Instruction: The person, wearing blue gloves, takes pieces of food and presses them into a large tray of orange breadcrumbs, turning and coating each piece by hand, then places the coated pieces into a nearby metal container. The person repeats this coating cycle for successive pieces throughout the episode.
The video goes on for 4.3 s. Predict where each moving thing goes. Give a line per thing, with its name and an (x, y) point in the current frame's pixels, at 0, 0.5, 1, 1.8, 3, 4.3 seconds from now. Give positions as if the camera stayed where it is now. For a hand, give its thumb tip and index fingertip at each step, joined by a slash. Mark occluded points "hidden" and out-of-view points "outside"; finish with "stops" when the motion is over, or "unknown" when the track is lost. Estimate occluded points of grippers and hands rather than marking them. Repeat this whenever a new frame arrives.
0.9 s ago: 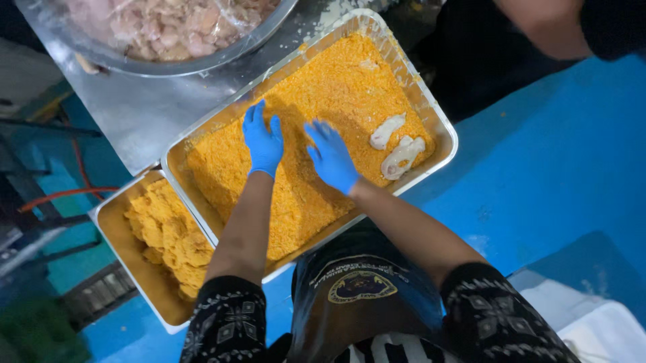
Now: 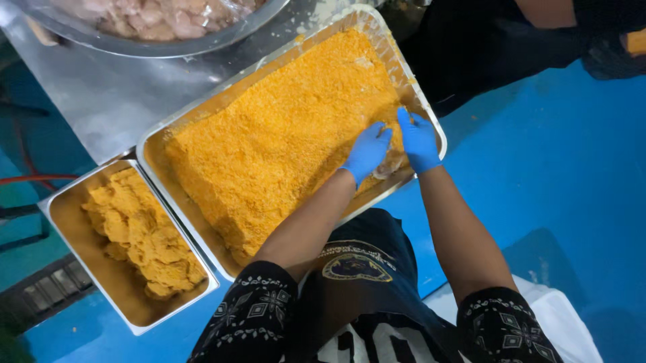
left hand: (396, 122)/(391, 116) (386, 124)/(387, 112) (285, 202)/(281, 180) (257, 234)/(249, 215) (236, 207)/(231, 192) (259, 226)/(249, 213)
right hand: (398, 104)/(393, 113) (399, 98)/(394, 102) (282, 207)/(272, 171) (418, 139)/(409, 127) (465, 207)/(449, 203) (291, 217)/(268, 176)

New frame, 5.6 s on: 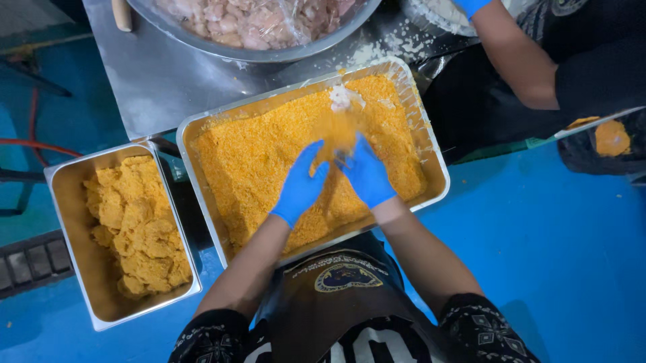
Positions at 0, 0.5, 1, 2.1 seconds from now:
left hand: (327, 166)/(321, 144) (323, 189)/(322, 170) (305, 220)/(301, 207) (267, 243)/(263, 227)
right hand: (355, 143)/(346, 132) (312, 178)/(307, 175) (301, 203)/(305, 196) (292, 228)/(288, 213)

